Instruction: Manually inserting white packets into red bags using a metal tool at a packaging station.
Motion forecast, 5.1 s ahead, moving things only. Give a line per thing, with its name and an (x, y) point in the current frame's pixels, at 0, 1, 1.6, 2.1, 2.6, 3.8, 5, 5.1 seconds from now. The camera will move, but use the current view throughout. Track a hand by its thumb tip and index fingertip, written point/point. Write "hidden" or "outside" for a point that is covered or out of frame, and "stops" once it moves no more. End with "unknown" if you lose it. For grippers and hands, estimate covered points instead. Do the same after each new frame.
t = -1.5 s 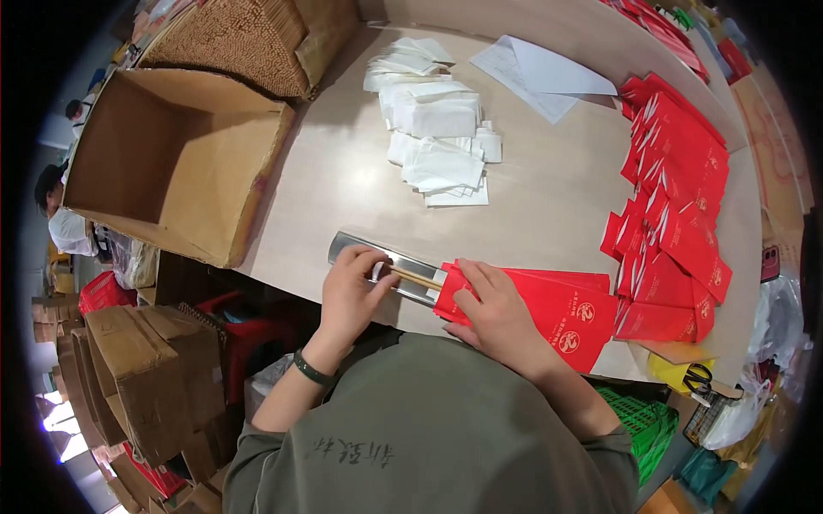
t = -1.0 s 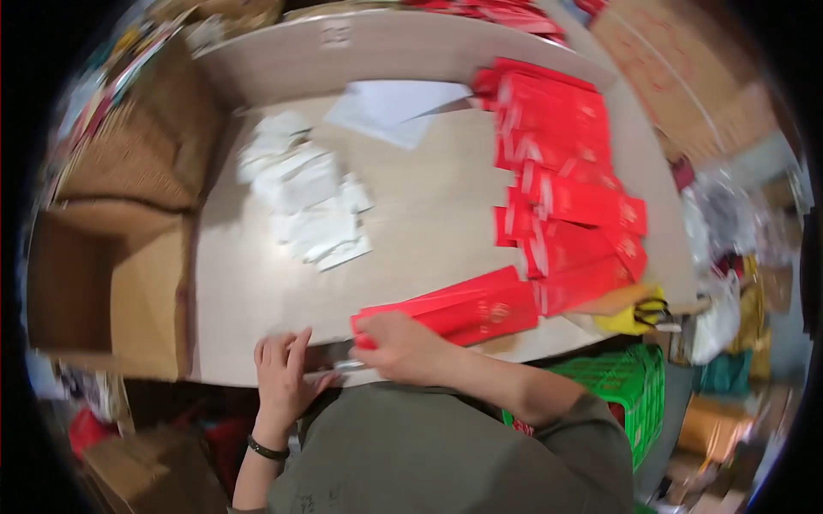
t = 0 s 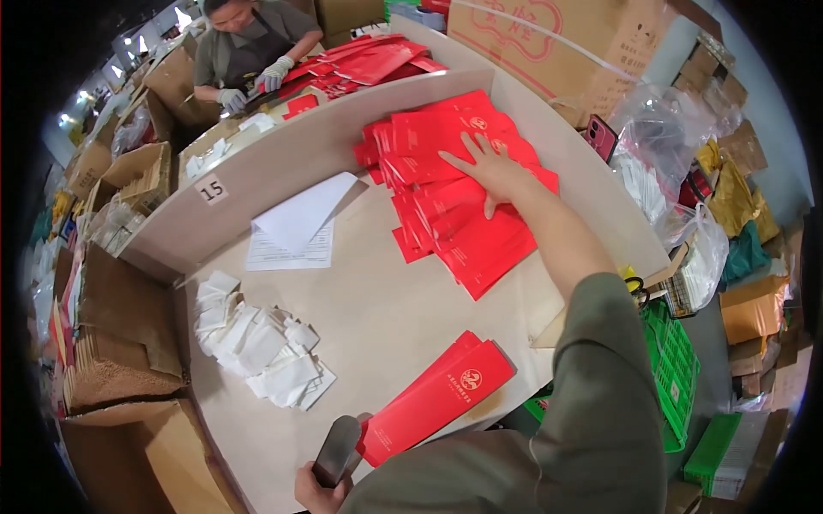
metal scoop tool: (337, 451) (439, 408) (368, 443) (380, 456) stops
pile of filled red bags: (460, 186) (480, 193) stops
red paper bag: (440, 401) (435, 385) (441, 391) (447, 443) stops
left hand: (341, 476)/(312, 466) (409, 467)/(395, 448) (351, 486)/(324, 463) unknown
right hand: (496, 214)/(442, 154) (389, 434)/(383, 416) (379, 428)/(389, 423) (274, 365)/(286, 352) (226, 311)/(232, 304) (306, 499)/(296, 489) (316, 493)/(307, 487) (320, 498)/(312, 493)

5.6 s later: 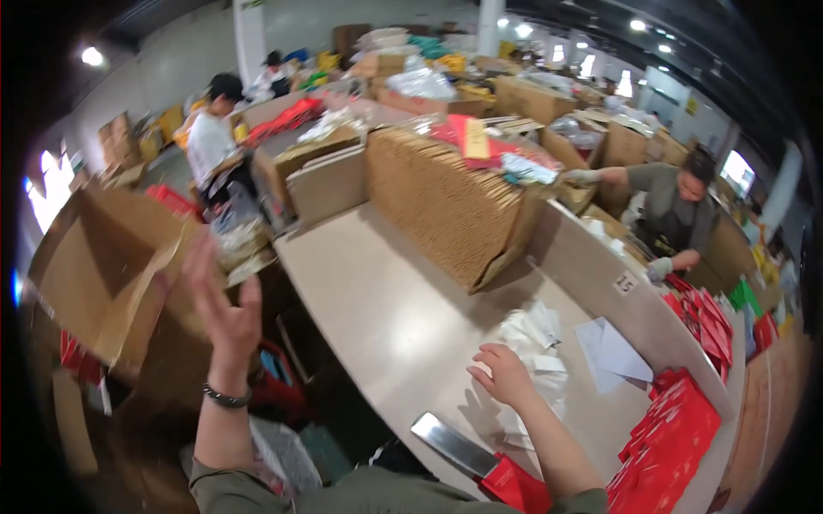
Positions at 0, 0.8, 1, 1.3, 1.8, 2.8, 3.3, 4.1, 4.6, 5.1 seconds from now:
carton full of chopsticks: (457, 199) (462, 219) (448, 222) (450, 216) (432, 221) (436, 222) (417, 209) (447, 206) stops
red paper bag: (517, 488) (517, 488) (517, 488) (517, 488) (517, 488) (517, 488) (517, 488) (517, 488) (517, 488) (563, 455)
white packet: hidden hidden hidden hidden hidden hidden hidden hidden (561, 371) (495, 402)
left hand: (239, 274)/(209, 237) (344, 130)/(348, 130) (346, 123)/(352, 127) (345, 122)/(353, 125) (333, 132)/(340, 138) (392, 256)/(396, 251) (386, 245)/(383, 242) (489, 188)/(485, 175) (476, 189)/(470, 183) (468, 200)/(468, 202)
right hand: (472, 371)/(477, 361) (566, 197)/(557, 194) (564, 192)/(554, 195) (563, 194)/(555, 189) (550, 194)/(539, 189) (482, 306)/(487, 297) (471, 302)/(478, 289) (529, 429)/(538, 419) (558, 386)/(560, 387) (509, 422)/(516, 419)

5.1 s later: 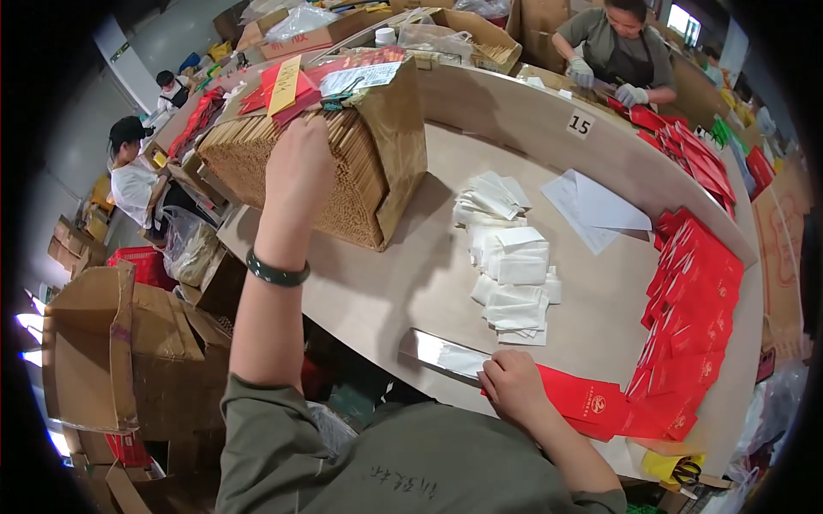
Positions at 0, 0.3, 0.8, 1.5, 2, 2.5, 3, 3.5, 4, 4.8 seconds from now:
metal scoop tool: (445, 356) (445, 356) (445, 356) (445, 366) (535, 426) (467, 374) (430, 352) stops
red paper bag: (566, 397) (567, 398) (560, 397) (554, 394) (673, 364) stops
red paper bag: hidden hidden hidden hidden (572, 395) (569, 389) (538, 400) (538, 400) (539, 389) (563, 392)
white packet: hidden hidden hidden hidden hidden hidden (542, 312) (459, 331) (440, 362) hidden
pair of wooden chopsticks: (315, 123) (297, 174) (453, 361) hidden hidden hidden hidden hidden hidden hidden
pair of wooden chopsticks: hidden hidden hidden hidden hidden hidden hidden (325, 121) (405, 319) (482, 360)
left hand: (312, 143)/(316, 143) (252, 231)/(256, 223) (405, 348)/(417, 345) (437, 372)/(452, 338) (485, 436)/(501, 408) (440, 391)/(452, 353) (342, 128)/(334, 124) (302, 138)/(303, 134) (345, 352)/(350, 347) (480, 375)/(482, 354)
right hand: (485, 379)/(490, 375) (485, 384)/(491, 377) (494, 400)/(509, 385) (487, 393)/(488, 382) (504, 402)/(516, 373) (504, 375)/(512, 380) (532, 320)/(535, 314) (482, 337)/(485, 336) (463, 379)/(465, 368) (479, 386)/(487, 364)

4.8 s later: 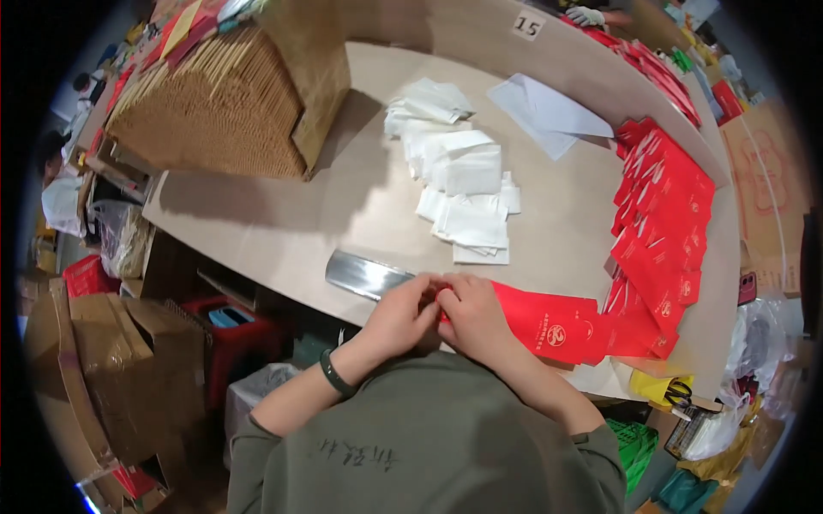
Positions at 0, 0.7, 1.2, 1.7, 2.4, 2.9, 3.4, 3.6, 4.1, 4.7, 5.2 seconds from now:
metal scoop tool: (373, 279) (516, 347) (425, 317) (388, 306) (388, 306) (388, 306) (388, 306) (388, 306) (388, 306) (409, 266) (450, 290)
red paper bag: (534, 321) (645, 282) (645, 282) hidden hidden hidden hidden hidden hidden hidden hidden
red paper bag: hidden (548, 322) (544, 331) (496, 322) (530, 321) (512, 326) (526, 339) (527, 326) (528, 334) (658, 283) (658, 283)
white packet: hidden hidden hidden (498, 234) (390, 308) (392, 304) (392, 304) (392, 304) (424, 310) hidden hidden
pair of wooden chopsticks: hidden hidden hidden hidden hidden (176, 223) (371, 317) (359, 300) (429, 300) hidden hidden
left hand: (435, 313)/(433, 289) (469, 371)/(465, 338) (396, 336)/(401, 293) (243, 75)/(229, 77) (246, 59)/(241, 60) (188, 274)/(189, 264) (310, 310)/(316, 308) (311, 296)/(309, 293) (416, 298)/(415, 289) (388, 316)/(367, 298) (411, 347)/(416, 322)
right hand: (437, 325)/(442, 300) (475, 330)/(485, 310) (460, 312)/(470, 316) (489, 247)/(491, 246) (419, 329)/(413, 314) (596, 242)/(598, 237) (446, 353)/(459, 333) (442, 342)/(454, 322) (442, 334)/(451, 314) (554, 278)/(566, 273) (458, 331)/(476, 304)

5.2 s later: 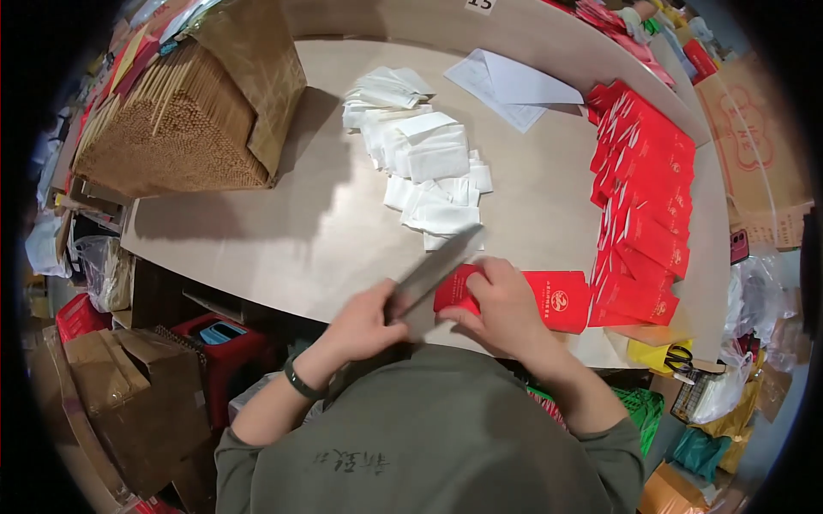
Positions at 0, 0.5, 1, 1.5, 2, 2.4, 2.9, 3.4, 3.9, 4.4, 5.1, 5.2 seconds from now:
metal scoop tool: (435, 270) (388, 303) (351, 286) (351, 286) (351, 286) (351, 286) (351, 286) (351, 286) (351, 286) (363, 294) (482, 309) (404, 274)
red paper bag: (521, 296) (525, 301) (489, 297) (494, 297) (494, 297) (494, 297) (506, 304) (499, 306) (496, 303) (501, 305) (637, 296) (637, 296)
white packet: hidden hidden hidden hidden (476, 222) (436, 225) (354, 288) (367, 286) (378, 290) hidden hidden hidden
pair of wooden chopsticks: hidden hidden hidden hidden hidden hidden hidden (327, 285) (374, 288) hidden hidden hidden
left hand: (401, 334)/(403, 307) (353, 329)/(356, 278) (466, 325)/(489, 271) (378, 229)/(367, 182) (202, 35)/(178, 33) (209, 41)/(178, 22) (173, 72)/(174, 65) (258, 296)/(261, 294) (350, 285)/(350, 274) (373, 304)/(365, 257) (423, 355)/(423, 330) (376, 321)/(368, 294)
right hand: (448, 312)/(464, 282) (431, 291)/(442, 290) (512, 329)/(511, 270) (531, 228)/(530, 223) (480, 232)/(483, 231) (447, 236)/(448, 231) (385, 325)/(373, 297) (403, 329)/(404, 299) (411, 326)/(421, 298) (412, 318)/(409, 299) (446, 327)/(452, 292) (433, 314)/(453, 299)

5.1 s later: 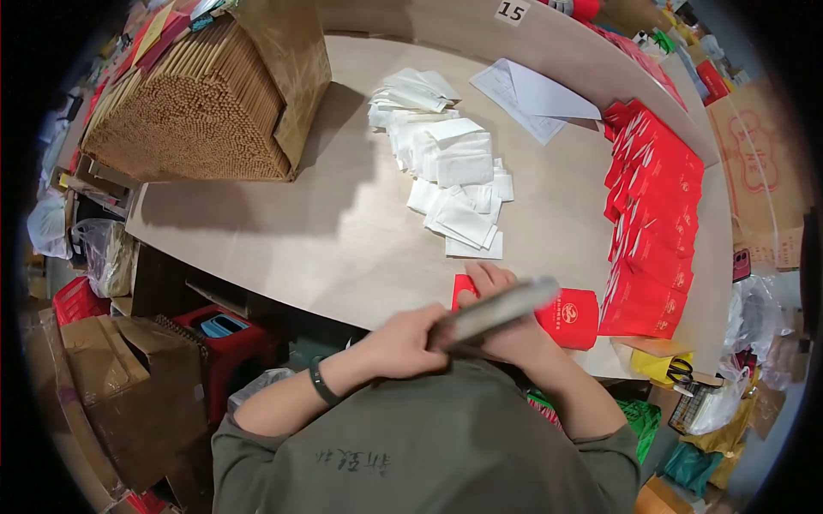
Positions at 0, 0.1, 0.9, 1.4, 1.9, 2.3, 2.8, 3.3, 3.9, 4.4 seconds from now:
metal scoop tool: (496, 312) (419, 274) (375, 293) (375, 293) (375, 293) (375, 293) (375, 293) (393, 305) (511, 335) (407, 296)
red paper bag: (540, 312) (534, 309) (527, 336) (527, 336) (523, 314) (523, 308) (523, 306) (530, 309) (644, 303) (644, 303)
white packet: hidden hidden (484, 225) (377, 292) (398, 282) (398, 282) (406, 284) hidden hidden hidden
pair of wooden chopsticks: hidden hidden hidden (217, 34) (348, 296) (401, 295) (401, 293) hidden hidden hidden
left hand: (435, 356)/(435, 331) (389, 321)/(381, 294) (229, 60)/(214, 57) (181, 73)/(185, 69) (284, 295)/(290, 288) (377, 302)/(382, 292) (370, 287)/(362, 274) (407, 317)/(401, 266) (452, 366)/(471, 322) (371, 328)/(368, 281)
right hand: (458, 329)/(466, 295) (446, 315)/(466, 302) (479, 231)/(480, 233) (417, 273)/(417, 270) (448, 326)/(462, 307) (433, 321)/(443, 295) (445, 324)/(455, 297) (450, 322)/(446, 301) (475, 318)/(484, 293) (451, 292)/(466, 300)

